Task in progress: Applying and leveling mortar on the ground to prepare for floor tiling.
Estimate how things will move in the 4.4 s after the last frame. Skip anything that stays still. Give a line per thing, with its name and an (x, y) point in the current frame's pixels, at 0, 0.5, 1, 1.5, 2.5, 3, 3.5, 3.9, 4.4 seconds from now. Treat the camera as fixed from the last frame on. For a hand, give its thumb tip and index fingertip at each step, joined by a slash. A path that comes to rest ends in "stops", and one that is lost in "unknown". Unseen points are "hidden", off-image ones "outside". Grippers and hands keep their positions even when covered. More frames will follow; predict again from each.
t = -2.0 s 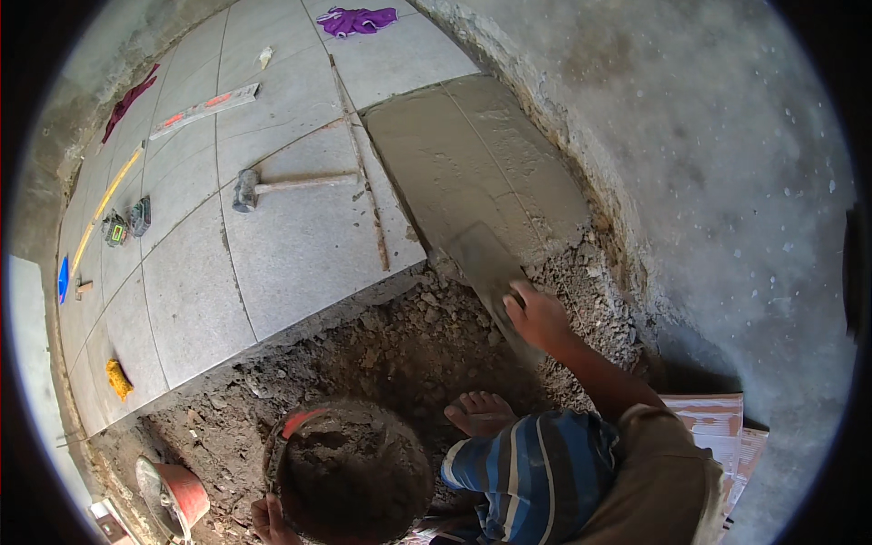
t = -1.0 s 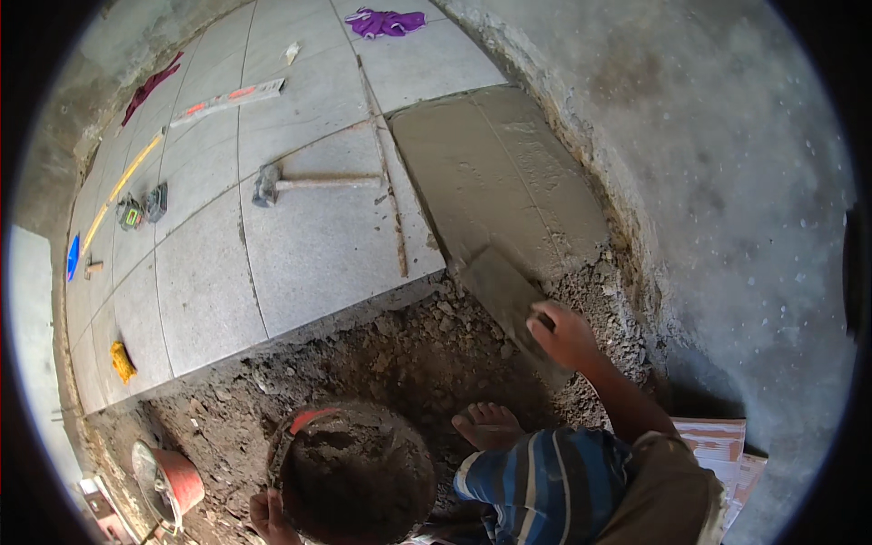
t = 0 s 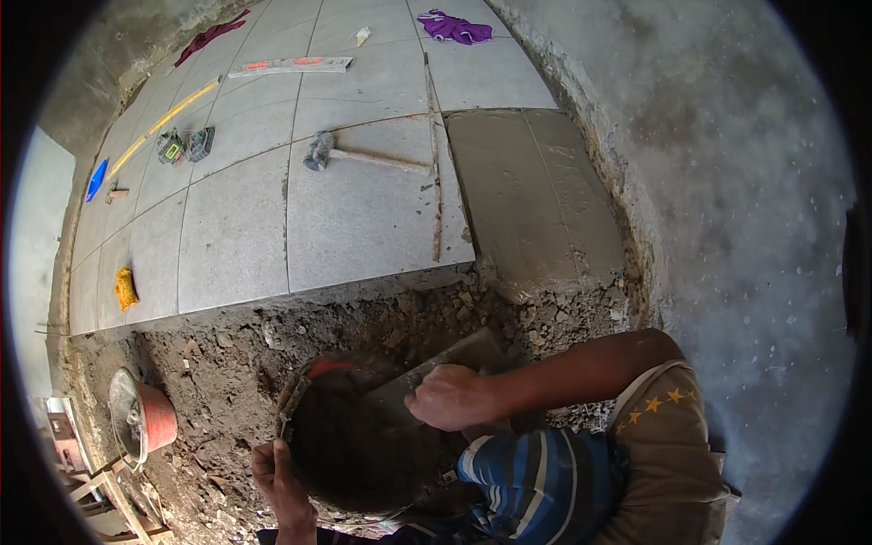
rectangular steel trowel: (429, 379) (411, 423) (465, 351) (587, 184) (567, 130) (574, 162) (580, 169) (586, 214) (579, 194)
mortar-caked bucket filled with dark mortar: (361, 436) (356, 433) (347, 440) (344, 439) (343, 430) stops
left hand: (278, 441)/(282, 454) (274, 441)/(280, 454) (261, 443)/(265, 452) (261, 455)/(259, 454) (255, 474)/(253, 459) (250, 467)/(249, 453) (254, 486)/(252, 466) (252, 452)/(256, 467) (249, 462)/(253, 471)
right hand: (433, 413)/(431, 402) (422, 446)/(422, 436) (485, 360)/(477, 341) (586, 174)/(599, 170) (573, 128)/(576, 129) (575, 150)/(582, 154) (581, 157)/(589, 159) (589, 203)/(594, 205) (577, 178)/(583, 182)

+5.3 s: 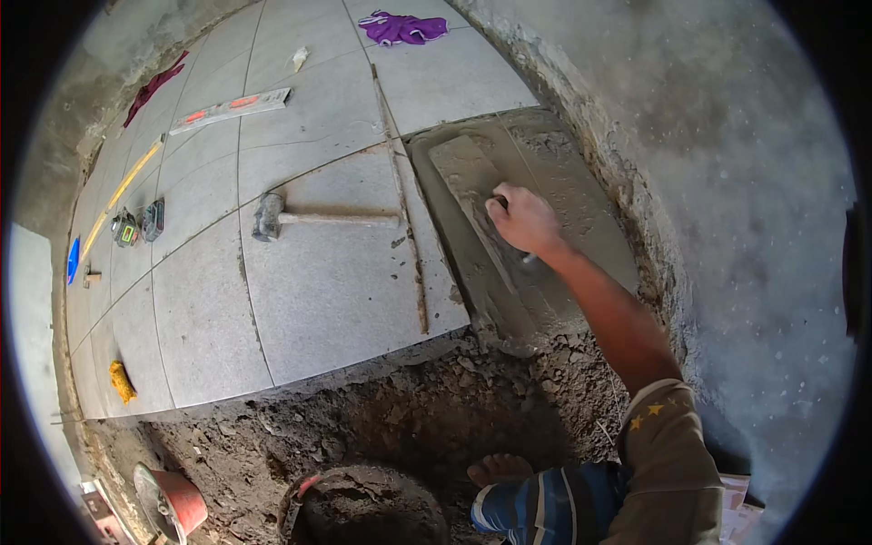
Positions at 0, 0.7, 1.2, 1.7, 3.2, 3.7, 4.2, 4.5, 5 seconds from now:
rectangular steel trowel: (488, 207) (503, 197) (506, 183) (491, 196) (572, 188) (571, 166) (563, 173) (567, 164) (569, 196)
left hand: outside outside outside/(280, 541) outside (279, 544)/outside unknown
right hand: (492, 203)/(500, 196) (505, 184)/(512, 185) (501, 170)/(508, 172) (483, 179)/(489, 181) (569, 176)/(575, 177) (563, 155)/(569, 155) (560, 164)/(568, 160) (562, 151)/(570, 146) (571, 187)/(576, 186)

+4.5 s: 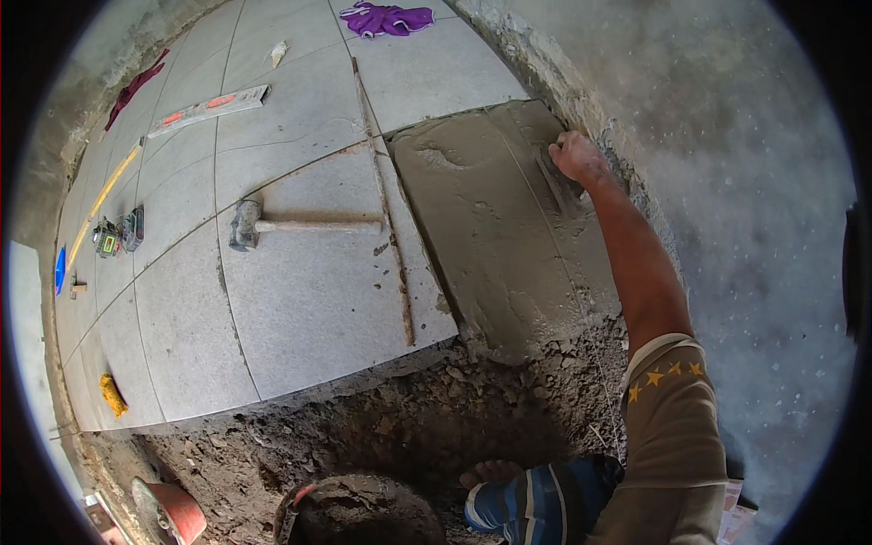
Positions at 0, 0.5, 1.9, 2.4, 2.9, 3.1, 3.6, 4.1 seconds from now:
rectangular steel trowel: (559, 161) (561, 195) (550, 164) (557, 163) (566, 186) (554, 167) (549, 174) (549, 152)
right hand: (553, 147)/(561, 142) (563, 186)/(568, 184) (553, 149)/(557, 156) (555, 152)/(560, 152) (570, 175)/(575, 174) (552, 155)/(557, 155) (551, 158)/(556, 157) (550, 138)/(556, 138)

